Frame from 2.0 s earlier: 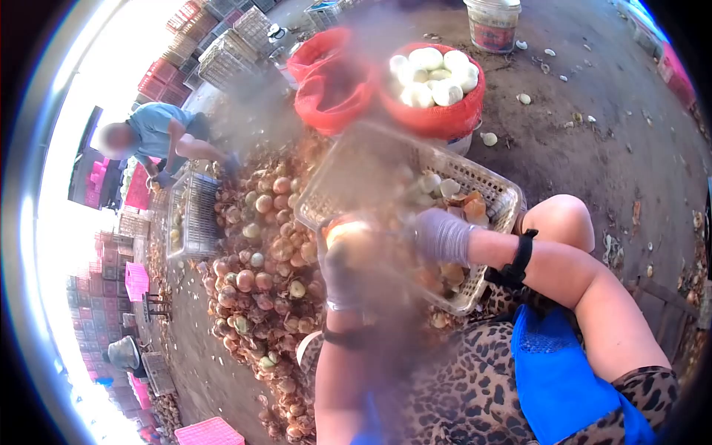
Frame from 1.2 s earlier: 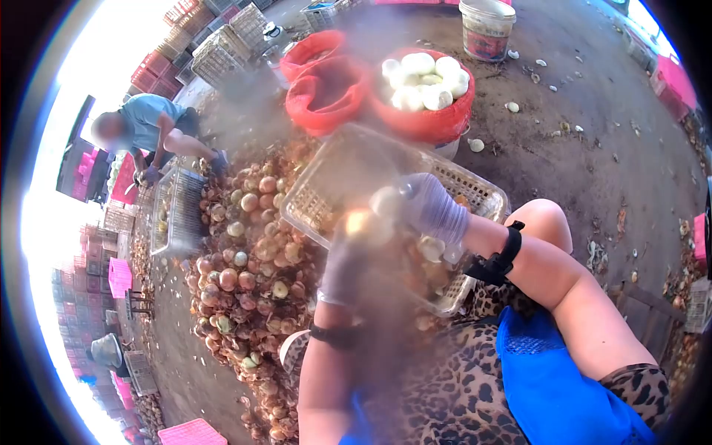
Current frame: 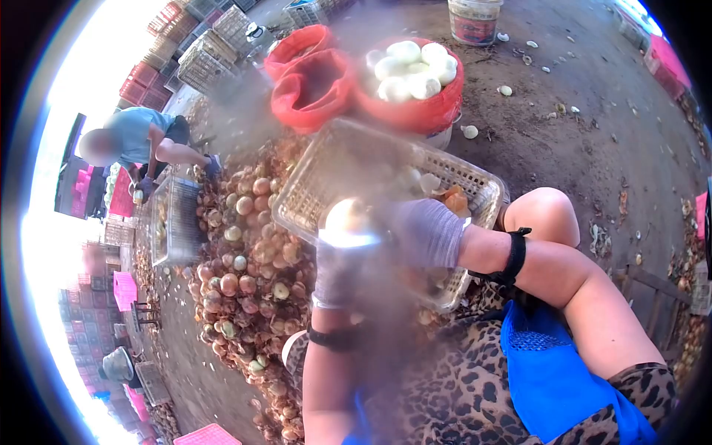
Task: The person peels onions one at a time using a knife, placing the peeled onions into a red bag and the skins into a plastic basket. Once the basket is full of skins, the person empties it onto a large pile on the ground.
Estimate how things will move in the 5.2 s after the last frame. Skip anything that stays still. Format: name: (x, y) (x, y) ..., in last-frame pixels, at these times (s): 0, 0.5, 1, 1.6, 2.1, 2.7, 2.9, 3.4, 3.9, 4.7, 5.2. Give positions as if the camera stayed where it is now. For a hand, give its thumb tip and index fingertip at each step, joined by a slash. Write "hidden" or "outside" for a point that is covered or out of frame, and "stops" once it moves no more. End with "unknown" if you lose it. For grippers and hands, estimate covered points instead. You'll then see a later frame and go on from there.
onion: (348, 221) (347, 237) (308, 229) (306, 213) (325, 209) (322, 214) (326, 212) (330, 219) (352, 229) (359, 225) (361, 213)
curved peeling knife: (365, 238) (370, 244) (379, 221) hidden hidden (361, 195) (346, 188) (371, 195) (386, 192) (392, 189) (396, 188)
left hand: (370, 234)/(362, 210) (351, 248)/(351, 217) (297, 247)/(334, 209) (322, 224)/(303, 193) (338, 221)/(320, 187) (280, 241)/(339, 192) (296, 247)/(343, 202) (305, 239)/(360, 194) (345, 236)/(356, 206) (364, 239)/(350, 204) (358, 214)/(365, 199)
right hand: (386, 242)/(369, 203) (389, 240)/(375, 220) (382, 232)/(373, 206) (366, 238)/(354, 216) (366, 228)/(342, 202) (368, 202)/(357, 172) (369, 231)/(350, 183) (375, 211)/(360, 179) (386, 206)/(377, 199) (382, 231)/(368, 206) (394, 208)/(388, 195)

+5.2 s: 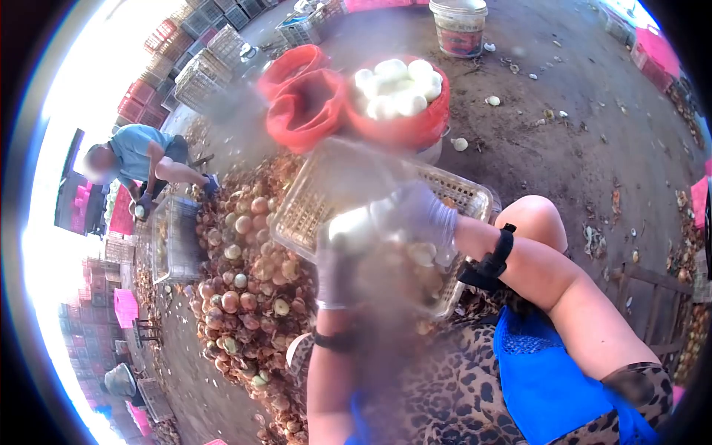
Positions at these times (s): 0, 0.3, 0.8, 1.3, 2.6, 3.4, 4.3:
onion: (352, 228) (336, 237) (344, 229) (352, 222) (350, 223) (344, 232) (313, 260)
curved peeling knife: (384, 204) (371, 190) hidden hidden (400, 176) (385, 195) hidden
left hand: (348, 230)/(355, 215) (329, 237)/(342, 224) (415, 185)/(405, 174) (338, 225)/(352, 215) (323, 223)/(362, 208) (307, 231)/(359, 215) (332, 269)/(293, 242)
right hand: (382, 223)/(376, 211) (393, 227)/(396, 218) (372, 237)/(366, 221) (397, 219)/(385, 201) (396, 204)/(389, 201) (385, 214)/(382, 212) (381, 246)/(370, 235)

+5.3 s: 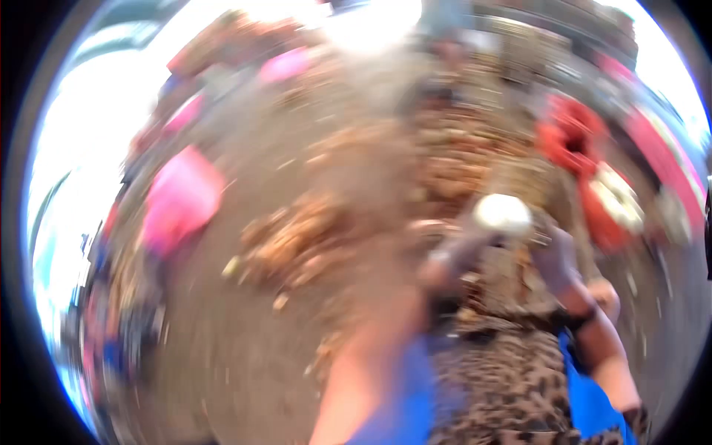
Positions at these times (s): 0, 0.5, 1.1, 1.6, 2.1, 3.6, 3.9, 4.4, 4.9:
onion: (502, 216) (572, 243) (589, 230) (573, 233) (580, 246) (592, 256) (599, 238) (601, 224) (585, 132)
curved peeling knife: hidden (558, 261) (576, 261) (568, 275) (555, 262) (578, 251) (586, 258) (601, 226) hidden
left hand: (529, 248)/(526, 216) (575, 253)/(568, 237) (590, 246)/(588, 220) (570, 251)/(570, 213) (587, 267)/(579, 242) (592, 249)/(588, 253) (603, 252)/(591, 229) (605, 237)/(600, 236) (564, 153)/(565, 155)
right hand: (542, 242)/(539, 222) (568, 269)/(579, 240) (576, 269)/(575, 250) (569, 286)/(569, 266) (561, 276)/(578, 249) (586, 270)/(585, 267) (581, 281)/(581, 275) (602, 252)/(603, 247) (592, 246)/(589, 239)

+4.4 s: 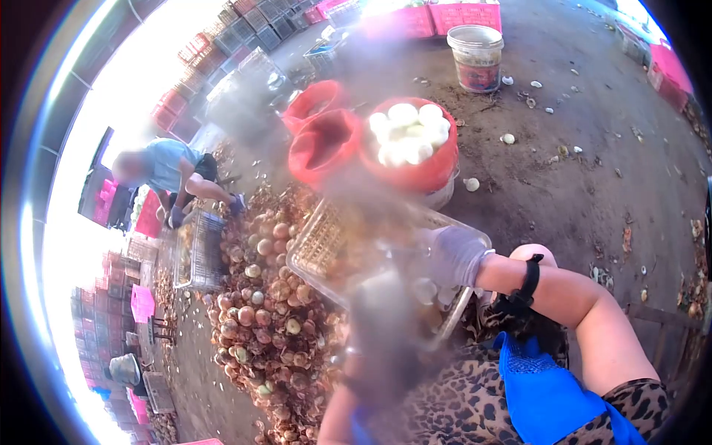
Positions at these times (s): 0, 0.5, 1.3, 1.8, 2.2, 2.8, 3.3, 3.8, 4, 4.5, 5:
onion: (376, 287) (273, 197) hidden hidden hidden hidden hidden hidden hidden hidden hidden
onion: hidden hidden hidden hidden outside (293, 414) (277, 368) (302, 300) (297, 303) (311, 312) (319, 313)
curved peeling knife: (393, 248) hidden hidden hidden hidden hidden (303, 344) (346, 257) (360, 284) (351, 303) (357, 300)
beige plastic basket: (388, 266) (392, 261) (384, 255) (380, 248) (379, 255) (378, 259) (388, 264) stops
left hand: (397, 289)/(398, 274) (283, 249)/(289, 240) (308, 437)/(309, 441) outside outside (281, 415)/(285, 409) (272, 379)/(271, 350) (294, 307)/(307, 279) (291, 313)/(297, 288) (315, 327)/(299, 290) (294, 322)/(316, 292)
right hand: (422, 272)/(421, 256) (415, 258)/(405, 252) (387, 297)/(386, 293) (375, 283)/(376, 280) (360, 287)/(364, 286) (374, 312)/(371, 307) (314, 368)/(302, 328) (346, 288)/(334, 277) (362, 292)/(354, 284) (374, 321)/(371, 311) (382, 304)/(382, 296)

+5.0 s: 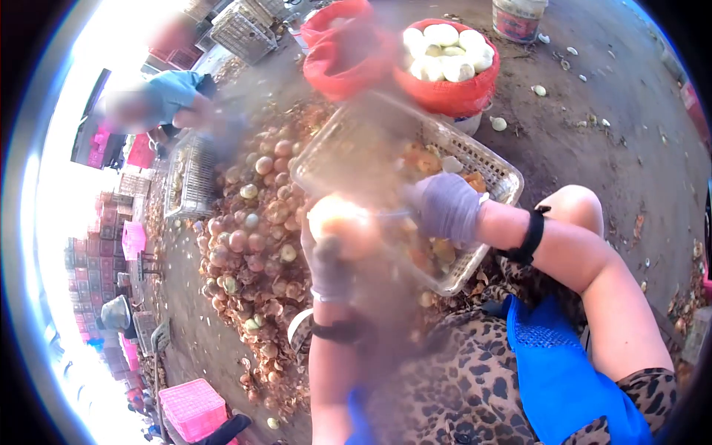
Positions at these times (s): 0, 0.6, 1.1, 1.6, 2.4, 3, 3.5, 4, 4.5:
onion: (340, 225) (350, 220) (386, 236) (357, 247) (335, 245) (371, 218) (382, 213) (393, 231) (324, 202)
curved peeling knife: (386, 214) (406, 204) hidden hidden hidden (417, 163) (393, 226) (380, 223) (366, 221)
left hand: (306, 234)/(337, 198) (306, 218)/(356, 193) (346, 236)/(387, 213) (369, 266)/(350, 230) (310, 250)/(340, 231) (338, 213)/(381, 190) (375, 223)/(381, 189) (388, 248)/(388, 202) (332, 213)/(341, 195)
right hand: (417, 222)/(418, 212) (403, 218)/(400, 206) (419, 185)/(411, 168) (400, 178)/(397, 180) (361, 228)/(352, 229) (416, 179)/(408, 161) (415, 227)/(416, 207) (430, 203)/(426, 186) (396, 236)/(387, 214)

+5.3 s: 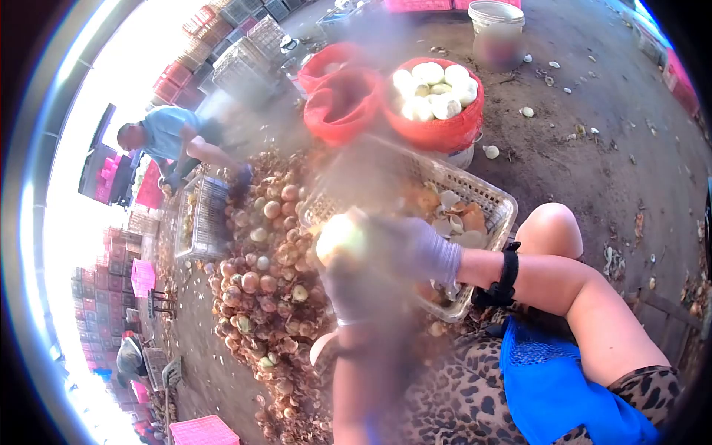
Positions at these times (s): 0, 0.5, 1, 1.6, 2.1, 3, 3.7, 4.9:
onion: (343, 240) (355, 245) (359, 239) (345, 249) (357, 243) (346, 255) (361, 251) (353, 93)
curved peeling knife: (375, 221) (379, 192) (395, 213) (401, 221) (384, 187) (404, 177) (406, 183) (507, 116)
left hand: (337, 259)/(353, 219) (359, 241)/(385, 222) (369, 251)/(349, 218) (338, 264)/(341, 226) (339, 264)/(361, 221) (322, 269)/(354, 222) (308, 273)/(364, 218) (314, 134)/(330, 124)
right hand: (377, 240)/(361, 221) (396, 214)/(385, 223) (388, 237)/(386, 228) (396, 236)/(385, 222) (397, 221)/(381, 225) (403, 209)/(402, 196) (410, 236)/(406, 233) (497, 153)/(500, 159)

